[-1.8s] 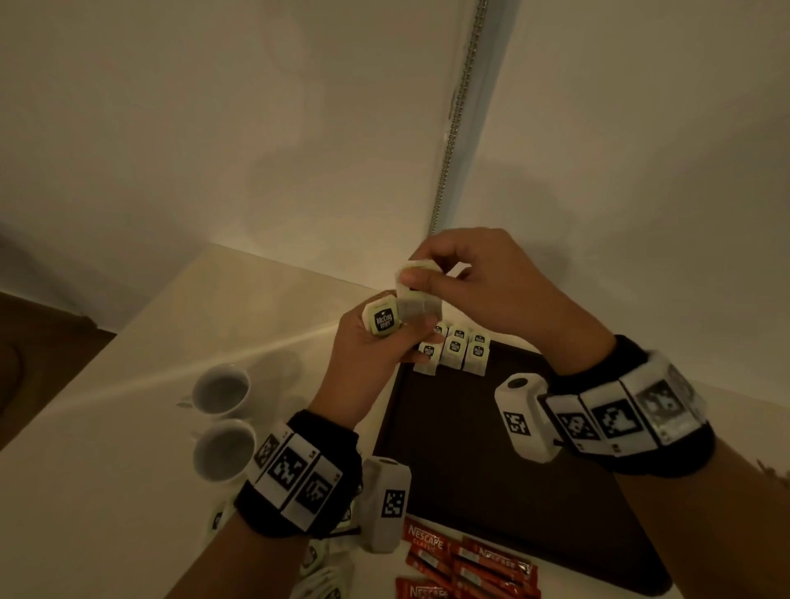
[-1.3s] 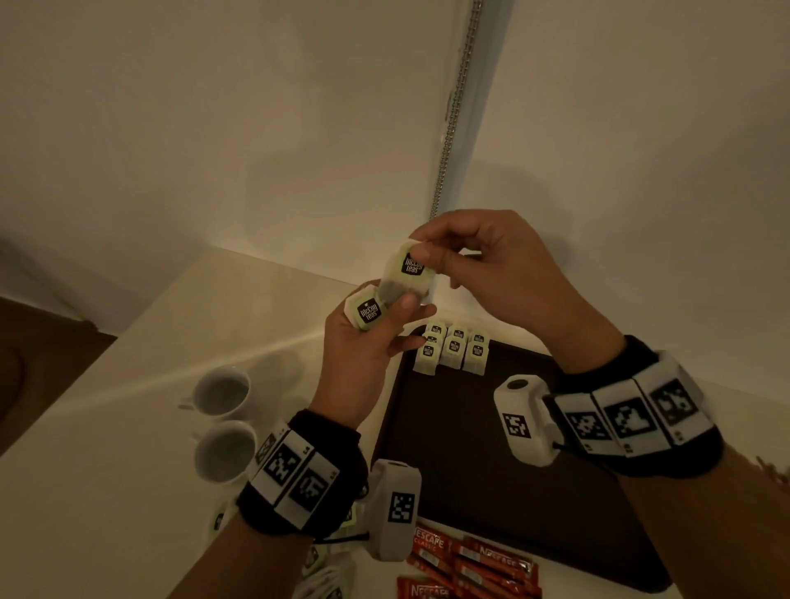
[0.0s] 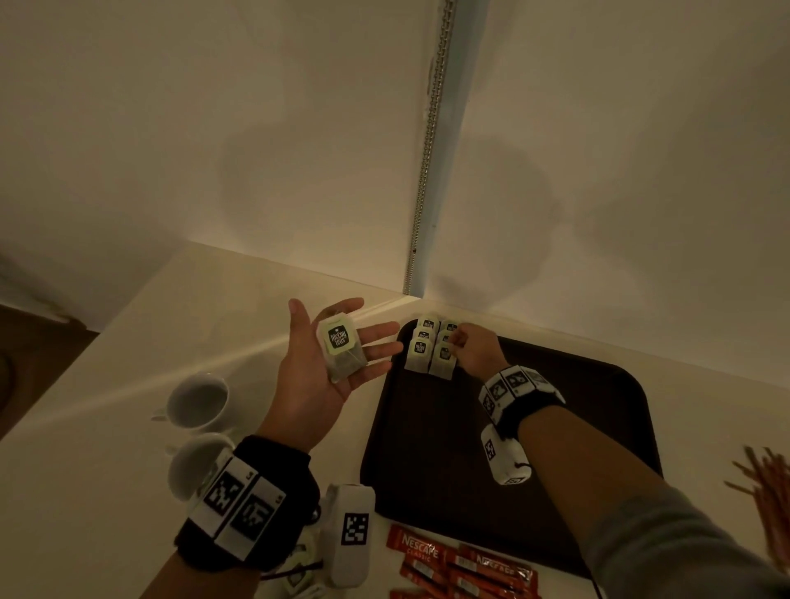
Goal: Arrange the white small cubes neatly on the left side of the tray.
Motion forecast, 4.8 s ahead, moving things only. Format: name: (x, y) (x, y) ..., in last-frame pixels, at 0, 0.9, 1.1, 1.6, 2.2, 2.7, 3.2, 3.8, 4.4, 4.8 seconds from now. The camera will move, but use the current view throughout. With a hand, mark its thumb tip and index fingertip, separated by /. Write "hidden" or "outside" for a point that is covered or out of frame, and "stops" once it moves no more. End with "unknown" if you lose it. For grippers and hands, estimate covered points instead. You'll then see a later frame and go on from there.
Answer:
white tea bag with dark label: (342, 345) (390, 284) (394, 277) (413, 285) (473, 347) (470, 367) (471, 361) (472, 354) stops
white tea bag with dark label: hidden hidden hidden hidden (333, 538) (333, 538) (333, 538) (336, 536) (338, 533) (319, 517)
white tea bag with dark label: hidden hidden hidden hidden (272, 515) (272, 515) (272, 515) (272, 515) (273, 512) (266, 535)
left hand: (293, 298)/(368, 304) (422, 314)/(425, 286) (414, 308)/(430, 284) (426, 308)/(433, 290) (328, 394)/(342, 378) (230, 486)/(244, 487) (206, 541)/(226, 533) (279, 587)/(272, 570) (279, 553)/(284, 524) (277, 548)/(256, 557)
right hand: (452, 348)/(453, 343) (368, 254)/(372, 250) (373, 239)/(373, 240) (397, 238)/(404, 252) (480, 332)/(474, 327) (481, 357)/(481, 354) (426, 370)/(428, 356) (335, 524)/(322, 502) (335, 536)/(325, 520) (324, 502)/(315, 490)

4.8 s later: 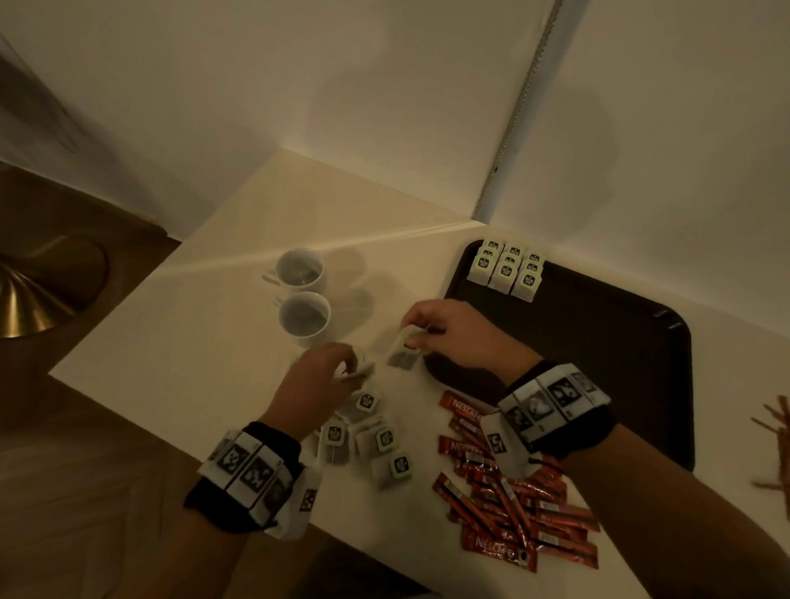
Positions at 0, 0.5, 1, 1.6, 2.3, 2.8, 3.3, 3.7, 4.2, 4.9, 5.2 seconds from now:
white tea bag with dark label: (406, 347) (459, 205) (502, 181) (525, 166) (519, 185) (482, 288) (478, 278) (489, 259) stops
white tea bag with dark label: (354, 367) (413, 242) (475, 230) (464, 205) (431, 222) (424, 227) (422, 233) (443, 230) (463, 154) (475, 173) (481, 177)
white tea bag with dark label: hidden hidden hidden hidden hidden hidden (411, 245) (418, 225) (429, 194) (444, 201) (439, 198)
left hand: (365, 373)/(350, 374) (442, 257)/(433, 218) (516, 205)/(532, 193) (518, 192)/(514, 181) (463, 206)/(470, 206) (424, 187)/(446, 198) (405, 193)/(446, 208) (429, 185)/(464, 205) (461, 176)/(460, 170) (467, 186)/(478, 176) (481, 195)/(476, 172)
right hand: (408, 341)/(402, 332) (456, 191)/(451, 176) (478, 137)/(518, 161) (508, 146)/(511, 136) (522, 167)/(523, 162) (486, 278)/(488, 275) (483, 265)/(487, 262) (440, 215)/(445, 205) (469, 124)/(479, 138) (482, 133)/(494, 159) (489, 148)/(488, 153)

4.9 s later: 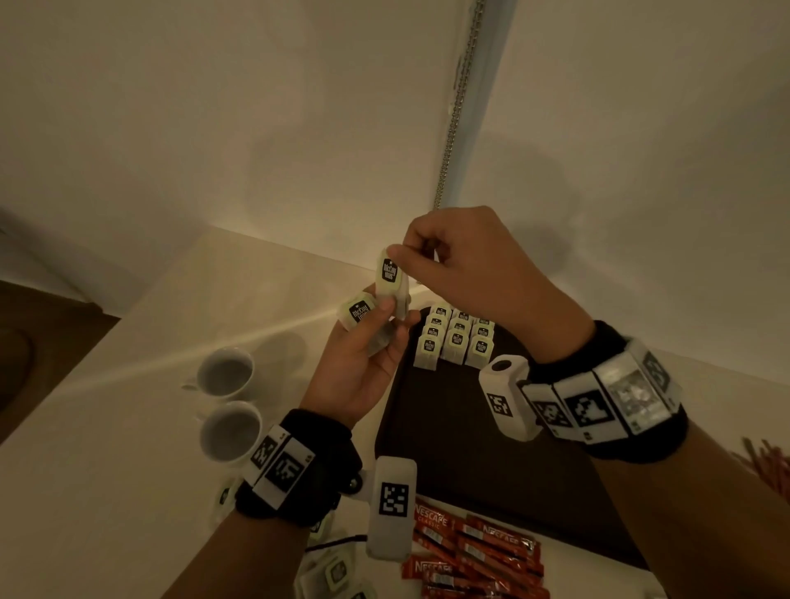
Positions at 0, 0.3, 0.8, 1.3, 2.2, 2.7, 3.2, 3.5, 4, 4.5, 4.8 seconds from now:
white tea bag with dark label: (391, 282) (400, 283) (427, 292) (454, 364) stops
white tea bag with dark label: (362, 314) (356, 310) (353, 335) (341, 332) (385, 302) (402, 269) (418, 272) (421, 269) (449, 278) (477, 377) (476, 364)
left hand: (384, 297)/(396, 282) (401, 304)/(396, 274) (352, 303)/(375, 297) (322, 293)/(364, 294) (354, 259)/(412, 268) (441, 307)/(442, 281) (420, 281)/(423, 265) (418, 293)/(422, 270) (414, 313)/(414, 283) (282, 459)/(298, 454) (244, 511)/(259, 507)
right hand: (390, 243)/(409, 266) (402, 255)/(403, 258) (431, 275)/(428, 272) (460, 351)/(459, 349) (385, 282)/(385, 276) (388, 229)/(414, 245) (412, 234)/(429, 260) (431, 231)/(425, 241) (467, 253)/(457, 252) (490, 367)/(486, 361) (489, 352)/(488, 350)

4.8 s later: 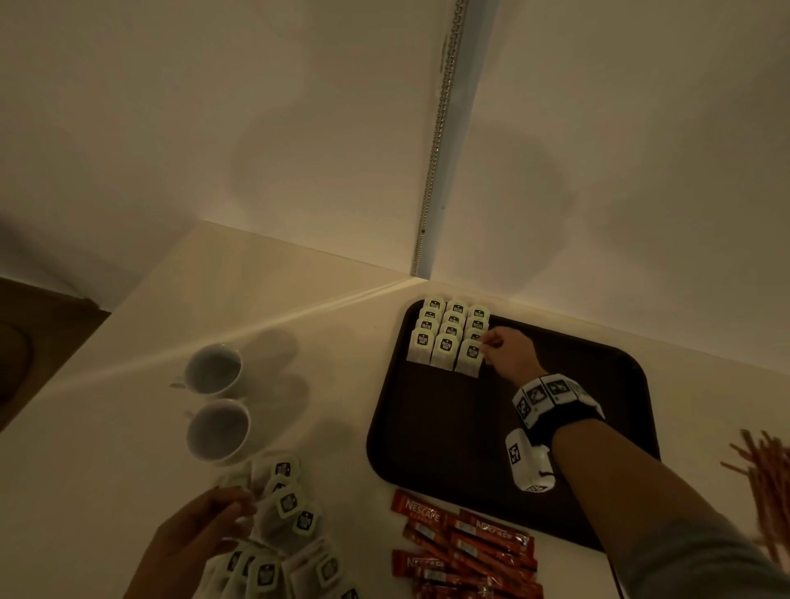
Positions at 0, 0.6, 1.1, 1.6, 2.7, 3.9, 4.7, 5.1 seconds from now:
white tea bag with dark label: (321, 573) (321, 573) (317, 552) (311, 449) (368, 345) (387, 314) (418, 376) (418, 357)
white tea bag with dark label: hidden hidden hidden hidden (329, 383) (351, 358) (312, 340) (305, 345)
left hand: (232, 510)/(247, 506) (209, 546)/(224, 543) (241, 559)/(246, 551) (325, 462)/(349, 451) (341, 346)/(371, 335) (387, 338)/(395, 324) (276, 302)/(329, 303) (259, 308)/(326, 307)
right hand: (483, 346)/(482, 343) (338, 562)/(329, 527) (313, 565)/(316, 547) (321, 452)/(303, 426) (335, 322)/(358, 312) (387, 282)/(390, 279) (427, 361)/(423, 359) (429, 345)/(427, 343)

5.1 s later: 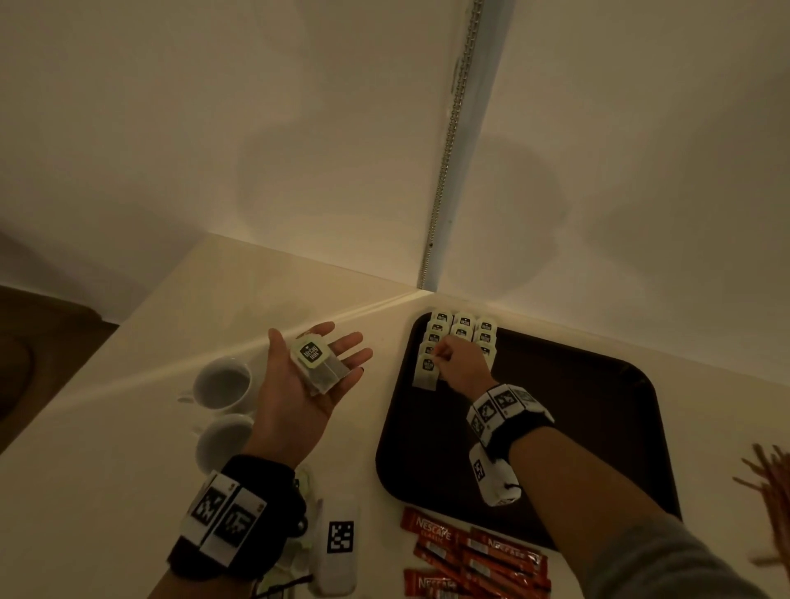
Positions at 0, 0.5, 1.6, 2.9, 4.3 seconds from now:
white tea bag with dark label: (317, 361) (354, 353) (401, 281) (452, 392) (450, 376)
white tea bag with dark label: hidden hidden (367, 322) (354, 348) (417, 278)
left hand: (272, 324)/(338, 322) (322, 310)/(385, 330) (400, 313)/(411, 290) (326, 303)/(382, 307) (430, 303)/(426, 279)
right hand: (437, 358)/(435, 356) (376, 331)/(379, 309) (399, 259)/(399, 255) (460, 381)/(458, 375) (415, 253)/(418, 242)

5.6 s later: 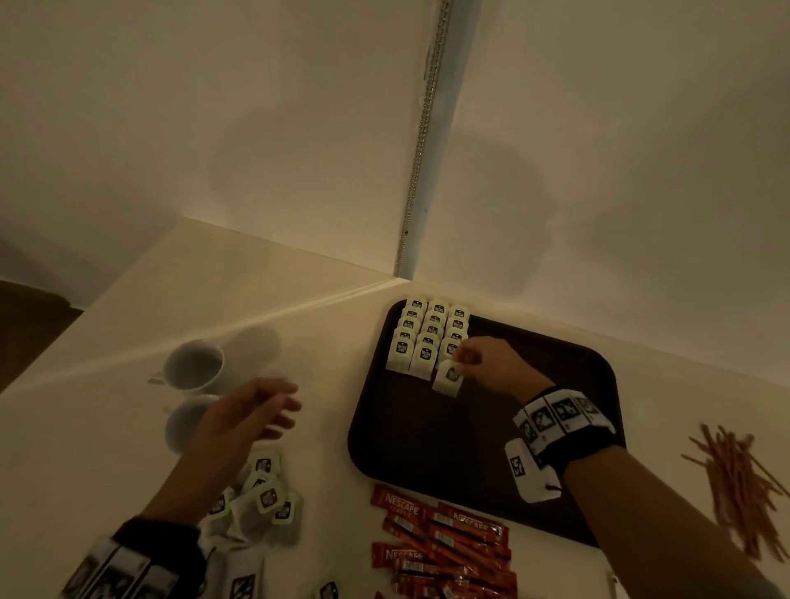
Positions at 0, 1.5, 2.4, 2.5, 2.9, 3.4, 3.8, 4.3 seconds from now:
white tea bag with dark label: (325, 589) outside (278, 474) (289, 429) (343, 365) (362, 314) (350, 304) (341, 318)
white tea bag with dark label: hidden (235, 586) (225, 435) (234, 407) (324, 361) (320, 329) (319, 319) (322, 330)
left hand: (277, 401)/(294, 394) (245, 561)/(213, 539) (260, 441)/(262, 410) (275, 381)/(285, 362) (359, 335)/(368, 327) (354, 304)/(365, 288) (391, 323)/(373, 284) (350, 297)/(362, 290)
right hand: (455, 368)/(453, 361) outside/(296, 563) (323, 419)/(313, 388) (333, 374)/(323, 355) (346, 294)/(359, 283) (369, 254)/(376, 265) (379, 268)/(369, 249) (363, 273)/(389, 281)

